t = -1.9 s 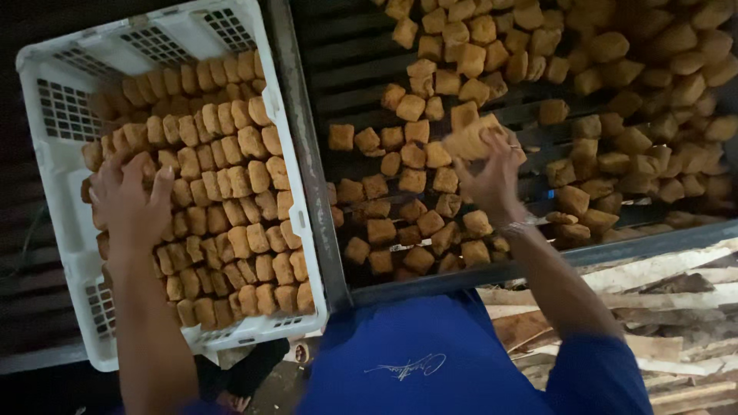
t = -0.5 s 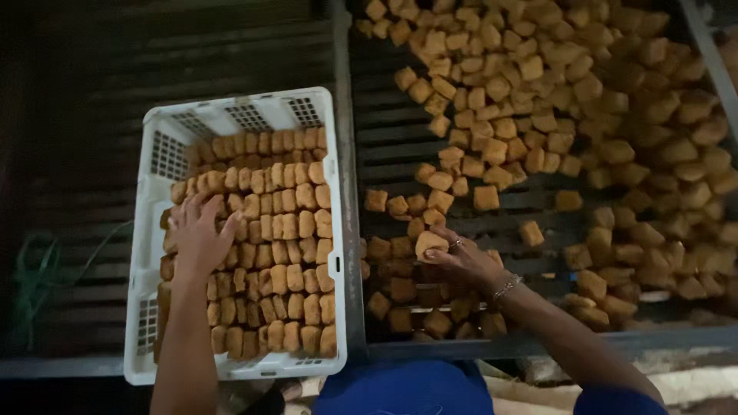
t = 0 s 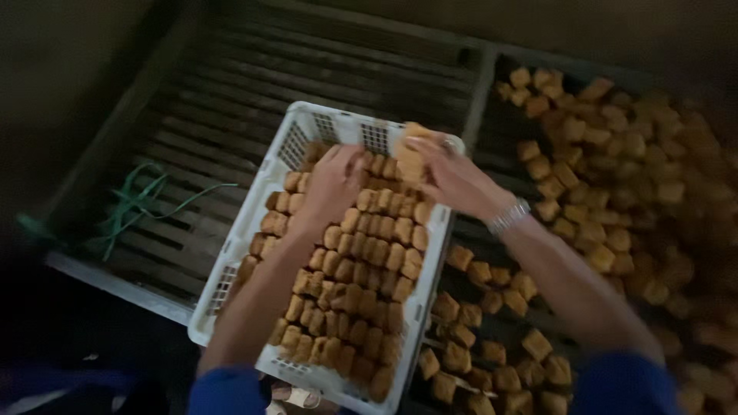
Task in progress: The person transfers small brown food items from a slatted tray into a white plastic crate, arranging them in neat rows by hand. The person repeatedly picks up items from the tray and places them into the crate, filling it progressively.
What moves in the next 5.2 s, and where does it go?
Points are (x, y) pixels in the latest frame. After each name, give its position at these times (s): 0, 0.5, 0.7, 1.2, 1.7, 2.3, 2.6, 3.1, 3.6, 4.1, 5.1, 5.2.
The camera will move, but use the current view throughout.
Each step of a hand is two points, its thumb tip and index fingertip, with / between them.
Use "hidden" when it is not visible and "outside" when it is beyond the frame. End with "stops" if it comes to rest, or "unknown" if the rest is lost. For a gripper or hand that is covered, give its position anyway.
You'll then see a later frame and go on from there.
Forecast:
stack of fried tofu cubes: (413, 153) (387, 167) hidden hidden hidden hidden hidden hidden hidden hidden hidden hidden
stack of fried tofu cubes: hidden hidden hidden hidden hidden (596, 247) (596, 238) (563, 246) (564, 253) (587, 260) (371, 172) (376, 177)
left hand: (357, 162)/(360, 152) (378, 148)/(366, 155) (378, 152)/(366, 159) (376, 157)/(364, 147) (355, 160)/(337, 147) (357, 164)/(341, 150) (363, 163)/(345, 149) (363, 163)/(346, 149) (369, 159)/(350, 146) (365, 162)/(350, 144) (369, 132)/(364, 141) (381, 135)/(367, 154)
right hand: (428, 187)/(418, 150) (413, 172)/(412, 166) (404, 167)/(405, 167) (563, 294)/(555, 287) (543, 334)/(549, 322) (578, 253)/(613, 246) (569, 240)/(634, 233) (545, 254)/(579, 236) (545, 261)/(564, 250) (554, 274)/(599, 276) (398, 191)/(405, 190) (399, 185)/(403, 181)

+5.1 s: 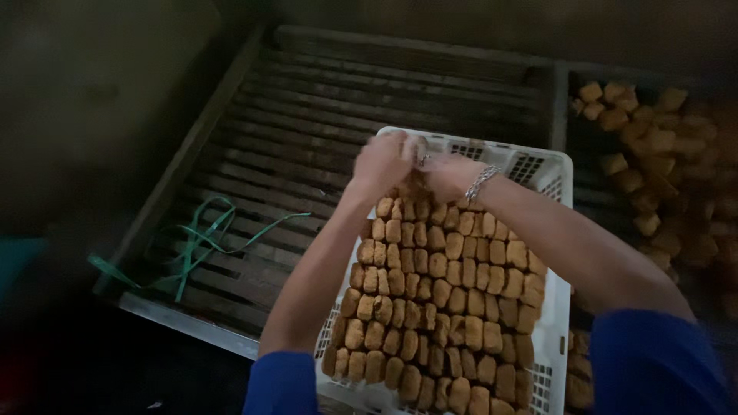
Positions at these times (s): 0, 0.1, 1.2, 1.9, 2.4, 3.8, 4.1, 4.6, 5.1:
stack of fried tofu cubes: hidden hidden hidden outside outside (658, 314) (685, 319) (565, 275) (456, 148)
left hand: (412, 138)/(405, 147) (423, 140)/(406, 160) (405, 178)/(387, 172) (369, 211)/(349, 203) (370, 214)/(349, 202) (427, 233)/(416, 209) (430, 231)/(417, 208) (432, 242)/(423, 221) (446, 252)/(447, 246)
right hand: (441, 197)/(448, 195) (441, 190)/(445, 186) outside outside outside (636, 323)/(688, 302) (647, 313)/(711, 303) (566, 299)/(575, 267) (484, 173)/(460, 144)

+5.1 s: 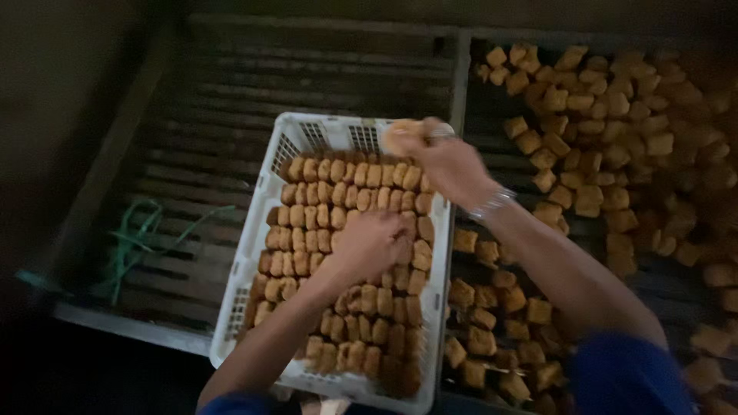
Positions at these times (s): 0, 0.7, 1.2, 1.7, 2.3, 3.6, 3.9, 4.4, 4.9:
stack of fried tofu cubes: hidden hidden hidden hidden hidden (707, 278) (713, 276) (668, 296) (656, 268)
left hand: (401, 241)/(402, 235) (372, 141)/(375, 135) (378, 140)/(355, 123) (353, 147)/(339, 137) (350, 143)/(340, 134) (369, 145)/(358, 135) (374, 145)/(364, 138) (369, 147)/(353, 131) (369, 145)/(352, 131)
right hand: (433, 159)/(407, 132) (408, 155)/(407, 153) (686, 166)/(707, 159) (736, 249)/outside (620, 294)/(609, 267) (699, 285)/(731, 278) (687, 281)/(729, 267) (641, 302)/(680, 294) (624, 278)/(667, 257)

